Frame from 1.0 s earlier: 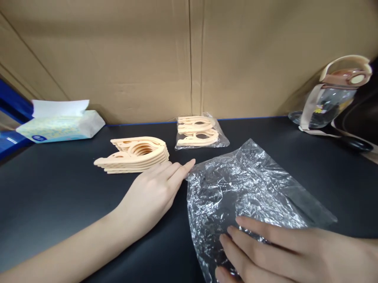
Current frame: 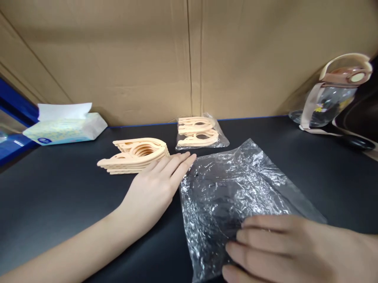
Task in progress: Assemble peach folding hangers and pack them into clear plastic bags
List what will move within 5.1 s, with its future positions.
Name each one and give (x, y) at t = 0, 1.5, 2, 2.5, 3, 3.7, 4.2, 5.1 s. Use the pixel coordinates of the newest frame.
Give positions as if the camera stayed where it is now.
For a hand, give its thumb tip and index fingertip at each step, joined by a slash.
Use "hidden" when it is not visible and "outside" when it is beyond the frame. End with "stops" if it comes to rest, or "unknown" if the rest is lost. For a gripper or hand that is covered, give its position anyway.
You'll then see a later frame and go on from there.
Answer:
clear plastic bag: (239, 203) (234, 202) (229, 199) (230, 199) (225, 202) (220, 204) (219, 203) (220, 209)
peach folding hanger: (137, 150) (137, 150) (137, 150) (137, 150) (137, 150) (145, 149) (145, 149) (203, 219)
left hand: (167, 174)/(192, 158) (187, 228)/(194, 176) (187, 235)/(192, 173) (192, 247)/(193, 172) (183, 241)/(188, 170) (153, 156)/(140, 137) (149, 163)/(144, 138) (214, 244)/(205, 177)
right hand: outside/(224, 261) (238, 164)/(251, 180) (234, 215)/(209, 169) (239, 224)/(209, 168) (269, 206)/(235, 165) (256, 193)/(244, 177) (248, 183)/(246, 178) (225, 259)/(249, 238)

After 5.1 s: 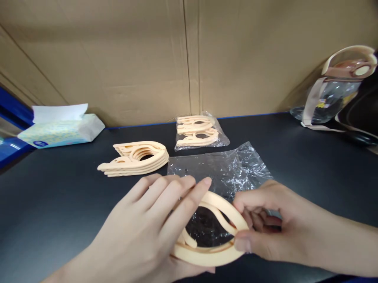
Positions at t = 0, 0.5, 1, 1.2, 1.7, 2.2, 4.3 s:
clear plastic bag: (227, 182) (227, 182) (227, 182) (227, 182) (227, 182) (227, 182) (221, 212)
peach folding hanger: (204, 226) (211, 190) (211, 186) (211, 186) (212, 189) (221, 206) hidden
left hand: (217, 253)/(206, 182) (195, 220)/(186, 162) (185, 201)/(184, 163) (183, 197)/(185, 163) (186, 201)/(185, 167) (201, 221)/(199, 180) (173, 182)/(178, 169)
right hand: (229, 272)/(253, 247) (235, 199)/(252, 200) (232, 190)/(247, 195) (232, 192)/(249, 195) (230, 189)/(230, 178) (229, 220)/(210, 190) unknown

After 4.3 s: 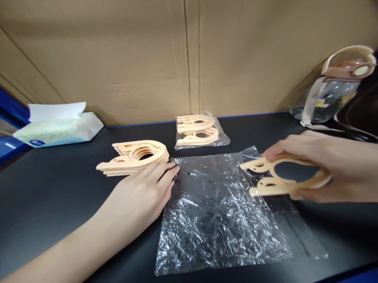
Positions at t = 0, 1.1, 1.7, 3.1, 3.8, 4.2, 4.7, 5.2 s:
clear plastic bag: (223, 211) (227, 208) (227, 208) (225, 212) (222, 216) (222, 216) (221, 216) (235, 209)
peach folding hanger: hidden (259, 172) (246, 174) (210, 176) (203, 181) (200, 182) (197, 183) (209, 177)
left hand: (173, 180)/(178, 168) (176, 182)/(178, 168) (176, 186)/(178, 168) (191, 217)/(195, 170) (191, 203)/(192, 165) (192, 203)/(195, 165) (191, 202)/(194, 166) (188, 202)/(198, 195)

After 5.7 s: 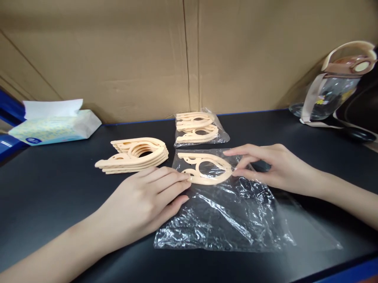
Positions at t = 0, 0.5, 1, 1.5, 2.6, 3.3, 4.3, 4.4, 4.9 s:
peach folding hanger: (135, 150) (135, 150) (135, 150) (145, 151) (151, 159) (200, 185) (208, 193) stops
left hand: (186, 194)/(191, 186) (187, 198)/(196, 188) (177, 181)/(188, 168) (162, 157)/(142, 136) (175, 177)/(155, 140) (199, 202)/(192, 157) (206, 226)/(196, 163) (206, 225)/(197, 162) (205, 230)/(197, 161)
right hand: (235, 171)/(221, 156) (235, 174)/(219, 161) (238, 170)/(220, 160) (240, 170)/(224, 160) (262, 149)/(244, 148) (235, 199)/(221, 200) (232, 197)/(233, 199) (231, 196)/(232, 199) (230, 193)/(230, 201)

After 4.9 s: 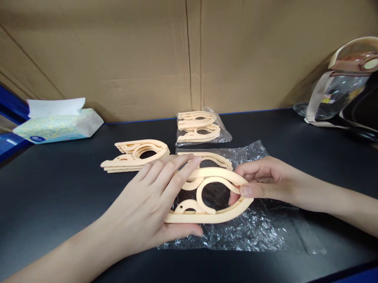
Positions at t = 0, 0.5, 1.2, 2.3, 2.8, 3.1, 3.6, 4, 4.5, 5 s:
clear plastic bag: (232, 211) (232, 211) (232, 211) (224, 200) stops
peach folding hanger: (209, 195) (209, 196) (209, 196) hidden hidden hidden (245, 197) (245, 201) (223, 208) (215, 211)
left hand: (206, 232)/(199, 161) (204, 223)/(196, 164) (202, 215)/(196, 168) (176, 186)/(196, 175) (159, 186)/(191, 172) (166, 185)/(193, 171) (165, 185)/(191, 171) (166, 187)/(191, 173) (167, 186)/(190, 173) (170, 186)/(191, 174)
right hand: (232, 195)/(232, 203) (233, 201)/(243, 203) (231, 199)/(230, 191) unknown

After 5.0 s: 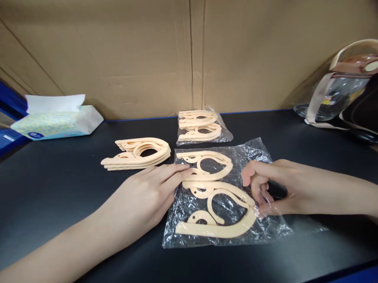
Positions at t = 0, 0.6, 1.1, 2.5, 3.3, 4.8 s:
clear plastic bag: (226, 197) (225, 197) (225, 197) (227, 199) (242, 173) (242, 173)
peach folding hanger: (217, 210) (210, 208) stops
peach folding hanger: (140, 150) (140, 150) (140, 150) (146, 150) (211, 226) (222, 210)
left hand: (171, 184)/(192, 172) (165, 180)/(191, 174) (167, 180)/(191, 173) (164, 159)/(152, 135) (228, 247)/(213, 182) (216, 261)/(207, 159)
right hand: (251, 215)/(243, 193) (242, 210)/(237, 189) (242, 207)/(238, 190) (254, 189)/(254, 194) (244, 263)/(248, 235) (257, 234)/(282, 223)

